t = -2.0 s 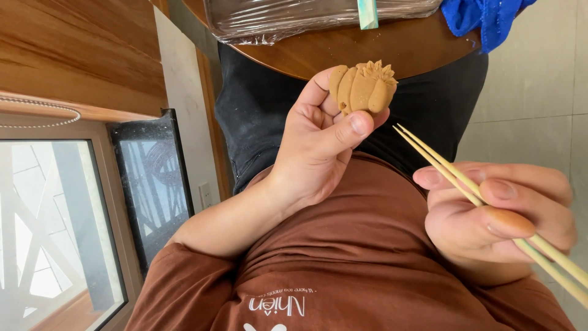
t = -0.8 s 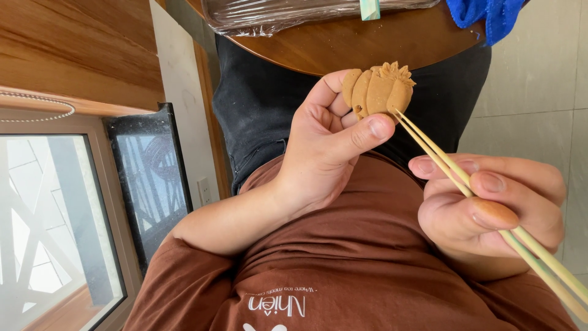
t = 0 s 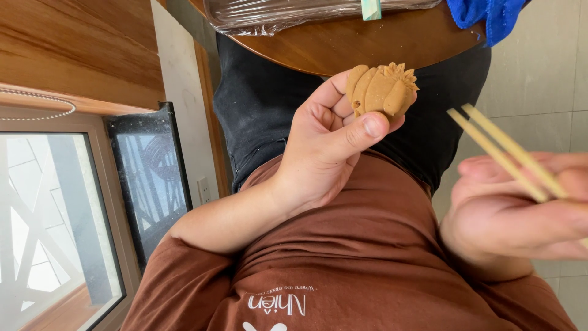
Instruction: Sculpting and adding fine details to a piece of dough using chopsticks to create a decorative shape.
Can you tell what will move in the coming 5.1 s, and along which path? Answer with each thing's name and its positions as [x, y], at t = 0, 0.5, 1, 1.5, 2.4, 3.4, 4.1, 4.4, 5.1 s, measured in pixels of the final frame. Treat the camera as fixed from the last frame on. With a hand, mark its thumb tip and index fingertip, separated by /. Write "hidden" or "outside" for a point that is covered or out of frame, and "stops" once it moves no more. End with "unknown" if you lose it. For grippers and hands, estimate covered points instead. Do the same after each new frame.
sculpted brown dough piece: [381, 90] [391, 131] [396, 127] [394, 114] [393, 114] [367, 79] [373, 78] [377, 35] [401, 8]
pair of wooden chopsticks: [547, 184] [565, 22] [545, 95] [507, 228] [492, 229] [550, 138] [548, 122] [563, 95] [571, 66]
left hand: [378, 124]/[379, 77] [379, 182]/[374, 98] [406, 165]/[383, 114] [415, 138]/[376, 111] [417, 138]/[372, 111] [371, 113]/[352, 57] [382, 107]/[361, 63] [390, 64]/[355, 12] [417, 33]/outside
right hand: outside/[542, 167] outside/[555, 5] unknown

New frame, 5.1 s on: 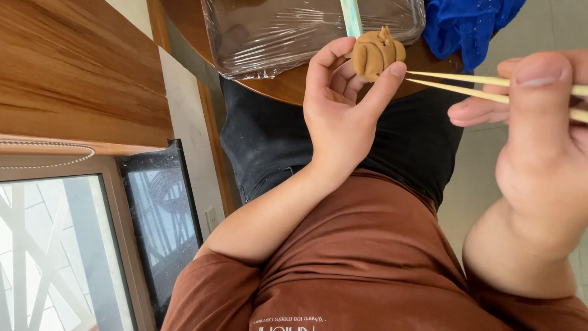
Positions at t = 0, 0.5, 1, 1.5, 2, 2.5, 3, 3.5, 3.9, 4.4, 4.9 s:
sculpted brown dough piece: [379, 54] [384, 56] [382, 69] [379, 77] [379, 92] [379, 95] [383, 99] [389, 100] stops
pair of wooden chopsticks: [524, 94] [521, 121] [528, 119] [529, 117] [514, 122] [505, 122] [501, 126] [474, 135] [475, 132] [475, 138] [530, 154]
left hand: [394, 73]/[353, 44] [400, 68]/[375, 45] [394, 84]/[378, 57] [387, 86]/[377, 66] [382, 96]/[385, 87] [371, 94]/[380, 87] [377, 99]/[380, 92] [383, 103]/[384, 93] [357, 96]/[385, 97] [370, 127]/[378, 98] [370, 128]/[370, 93]
right hand: [544, 56]/[516, 67] [549, 97]/[522, 92] [553, 88]/[521, 93] [548, 86]/[518, 94] [523, 89]/[499, 100] [505, 90]/[482, 102] [504, 97]/[480, 110] [421, 141]/[407, 105] [420, 140]/[409, 103] [425, 142]/[412, 105] [557, 138]/[540, 147]

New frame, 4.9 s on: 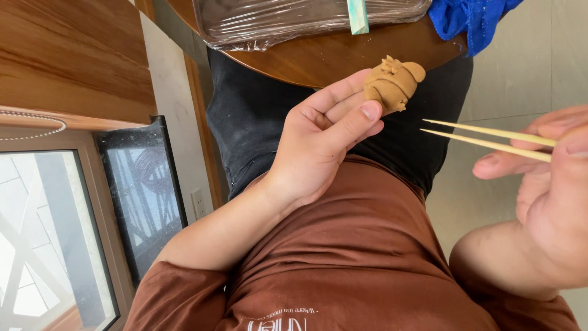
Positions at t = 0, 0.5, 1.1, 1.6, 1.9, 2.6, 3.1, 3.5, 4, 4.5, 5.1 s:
sculpted brown dough piece: [393, 85] [396, 84] [397, 85] [395, 83] [398, 85] [400, 86] [401, 87] [401, 88] [402, 90] stops
pair of wooden chopsticks: [537, 147] [517, 164] [502, 174] [523, 153] [520, 153] [503, 166] [500, 166] [499, 167] [497, 171] [498, 176] [502, 175]
left hand: [372, 111]/[373, 73] [383, 126]/[374, 72] [387, 130]/[374, 72] [385, 126]/[374, 72] [387, 127]/[378, 73] [388, 129]/[380, 77] [387, 130]/[379, 78] stops
right hand: [568, 131]/[549, 139] [555, 141]/[509, 167] [477, 139]/[441, 160] [549, 125]/[518, 138] [556, 125]/[522, 131] [532, 146]/[501, 158] [525, 149]/[496, 156] [525, 149]/[495, 155] [527, 148]/[495, 163] [531, 152]/[492, 173] [541, 153]/[494, 173]

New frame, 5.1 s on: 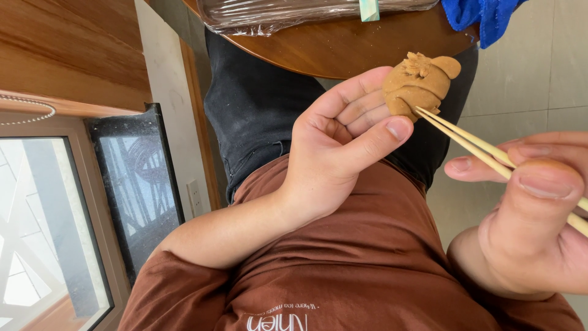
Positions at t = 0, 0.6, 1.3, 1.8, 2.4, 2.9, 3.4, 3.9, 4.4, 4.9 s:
sculpted brown dough piece: [419, 85] [424, 86] [423, 87] [422, 88] [416, 85] [418, 92] [417, 91] [415, 91] [411, 90] [408, 95]
pair of wooden chopsticks: [519, 175] [534, 176] [535, 177] [533, 179] [544, 176] [519, 179] [515, 164] [518, 153] [519, 139] [519, 136]
left hand: [402, 130]/[393, 72] [404, 134]/[395, 73] [406, 136]/[396, 75] [405, 137]/[396, 75] [396, 128]/[390, 72] [397, 134]/[393, 73] [359, 94]/[393, 75] [371, 100]/[390, 88] [372, 101]/[386, 94] [373, 104]/[394, 96]
right hand: [565, 153]/[508, 173] [576, 165]/[534, 174] [579, 167]/[538, 172] [579, 168]/[530, 185] [586, 141]/[547, 127] [461, 158]/[449, 105] [455, 147]/[447, 90] [460, 146]/[447, 83] [459, 138]/[440, 74] [460, 137]/[434, 71]

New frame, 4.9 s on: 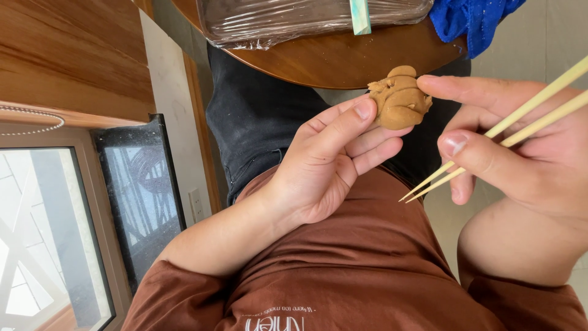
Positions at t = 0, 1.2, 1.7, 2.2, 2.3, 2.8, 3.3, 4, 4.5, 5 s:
sculpted brown dough piece: [400, 98] [412, 33] [427, 39] [366, 32] [367, 31] [378, 40] [404, 41] [425, 52] [428, 56] [427, 57]
pair of wooden chopsticks: [503, 134] [543, 189] [546, 187] [578, 8] [579, 14] outside outside [543, 202] stops
left hand: [366, 108]/[387, 100] [369, 48]/[409, 35] [385, 52]/[426, 44] [334, 50]/[366, 36] [335, 48]/[364, 34] [346, 54]/[376, 44] [363, 56]/[402, 45] [380, 67]/[423, 56] [384, 72]/[422, 65] [381, 73]/[424, 62]
right hand: [449, 137]/[423, 76] [586, 221]/[561, 161] outside/[570, 173] outside outside outside outside/[571, 150] outside/[566, 183] outside/[567, 187] outside/[560, 187]

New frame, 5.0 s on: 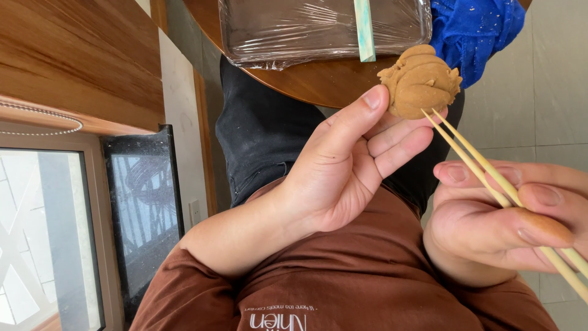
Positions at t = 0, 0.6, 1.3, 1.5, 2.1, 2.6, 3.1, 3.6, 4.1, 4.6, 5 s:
sculpted brown dough piece: [420, 82] [411, 73] [402, 66] [397, 67] [403, 68] [401, 72] [403, 75] [407, 76] [408, 82] [411, 85] [412, 88]
pair of wooden chopsticks: [516, 207] [538, 192] [526, 178] [524, 174] [540, 168] [539, 166] [538, 167] [535, 167] [539, 175] stops
left hand: [381, 93]/[418, 86] [374, 92]/[412, 76] [376, 93]/[393, 70] [372, 93]/[390, 66] [381, 98]/[403, 66] [380, 101]/[402, 71] [383, 105]/[403, 73] [384, 107]/[405, 73] [383, 112]/[407, 80] [386, 118]/[407, 75] [389, 120]/[409, 74]
right hand: [559, 240]/[531, 194] outside/[537, 178] [454, 142]/[438, 170] [461, 134]/[438, 166] outside/[551, 156] outside/[556, 150] outside/[551, 150] outside/[542, 151] outside/[543, 164] outside/[541, 161] outside/[543, 166]

